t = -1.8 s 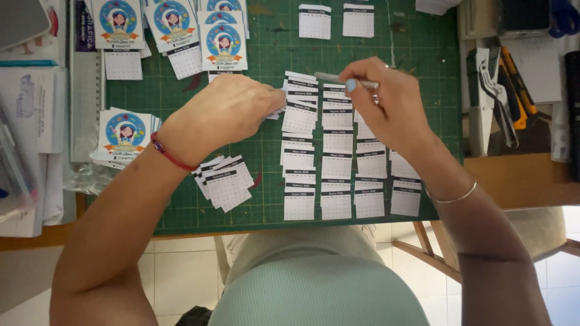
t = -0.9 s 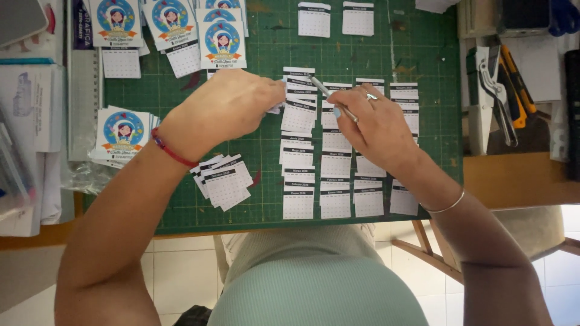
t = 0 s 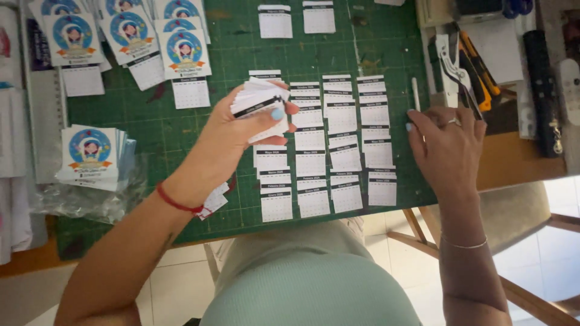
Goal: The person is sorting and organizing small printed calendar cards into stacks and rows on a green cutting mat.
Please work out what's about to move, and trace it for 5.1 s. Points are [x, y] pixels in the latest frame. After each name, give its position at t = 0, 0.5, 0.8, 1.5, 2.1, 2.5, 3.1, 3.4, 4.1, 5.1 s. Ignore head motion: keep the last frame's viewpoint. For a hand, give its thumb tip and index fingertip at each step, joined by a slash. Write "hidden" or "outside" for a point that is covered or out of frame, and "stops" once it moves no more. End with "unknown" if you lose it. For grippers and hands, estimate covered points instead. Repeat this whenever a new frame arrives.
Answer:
stack of small calendar cards: [261, 110] [289, 95] [267, 68] [235, 110] [271, 188] [269, 186] [270, 185] [269, 186] [269, 187] [261, 186]
small calendar card: hidden hidden [279, 74] [301, 81] [285, 120] [276, 118] [274, 118] [274, 121] [267, 123] [266, 125]
left hand: [282, 109]/[286, 92] [308, 116]/[301, 84] [280, 69]/[280, 38] [243, 114]/[246, 84] [263, 196]/[279, 180] [262, 194]/[272, 182] [262, 195]/[272, 178] [262, 194]/[273, 178] [261, 194]/[272, 180] [251, 195]/[268, 180]
right hand: [414, 126]/[413, 116] [296, 99]/[309, 82] [287, 50]/[297, 45] [314, 61]/[310, 66] [298, 106]/[293, 105] [290, 103]/[283, 101] [289, 102]/[282, 100] [288, 107]/[281, 106] [274, 124]/[263, 115] [281, 104]/[256, 104]

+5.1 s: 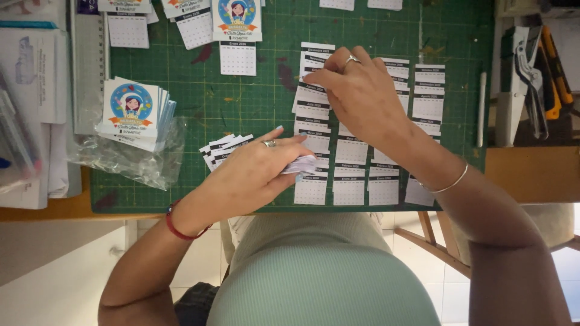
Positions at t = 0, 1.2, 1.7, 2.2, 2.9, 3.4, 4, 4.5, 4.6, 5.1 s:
stack of small calendar cards: [302, 166] [310, 111] [350, 172] [350, 172] [350, 172] [349, 171] [349, 170] [335, 122] [334, 119] [336, 111]
small calendar card: hidden [340, 110] [383, 89] [373, 87] [362, 101] [355, 103] [354, 104] hidden hidden hidden
small calendar card: hidden hidden hidden hidden hidden hidden hidden [348, 133] [348, 130] [366, 112]
left hand: [291, 173]/[310, 160] [330, 118]/[332, 94] [342, 178]/[352, 170] [340, 174]/[344, 166] [338, 173]/[353, 153] [338, 171]/[353, 150] [339, 171]/[353, 153] [354, 126]/[359, 107] [358, 125]/[356, 107] [359, 122]/[363, 105]
right hand: [333, 81]/[306, 78] [362, 101]/[359, 103] [405, 83]/[397, 86] [399, 84]/[393, 83] [386, 88]/[370, 88] [369, 93]/[349, 87] [375, 90]/[352, 85] [380, 117]/[373, 112] [360, 128]/[368, 115] [401, 97]/[391, 93]

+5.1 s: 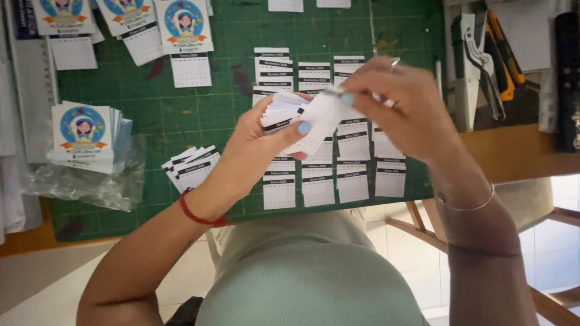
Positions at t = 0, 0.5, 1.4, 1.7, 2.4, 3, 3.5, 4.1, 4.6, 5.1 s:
stack of small calendar cards: [286, 116] [349, 177] [345, 179] [344, 179] [346, 176] [344, 121] [367, 148] hidden hidden hidden
small calendar card: [322, 113] [371, 91] [365, 94] [361, 97] [351, 105] stops
small calendar card: hidden hidden hidden hidden hidden [359, 132] [412, 97] [406, 89] [401, 94] [388, 103]
left hand: [308, 125]/[313, 107] [337, 181]/[339, 180] [334, 176]/[340, 172] [334, 176]/[337, 177] [339, 177]/[350, 156] [365, 128]/[367, 107] [363, 166]/[377, 154] [368, 175]/[372, 179] [365, 174]/[370, 178] [368, 175]/[374, 177]
right hand: [352, 95]/[342, 92] [392, 79]/[385, 77] [384, 83]/[376, 82] [382, 87]/[374, 88] [357, 103]/[347, 92] [371, 131]/[374, 121] [435, 88]/[420, 85] [429, 84]/[426, 78] [425, 88]/[413, 82] [399, 98]/[396, 94]

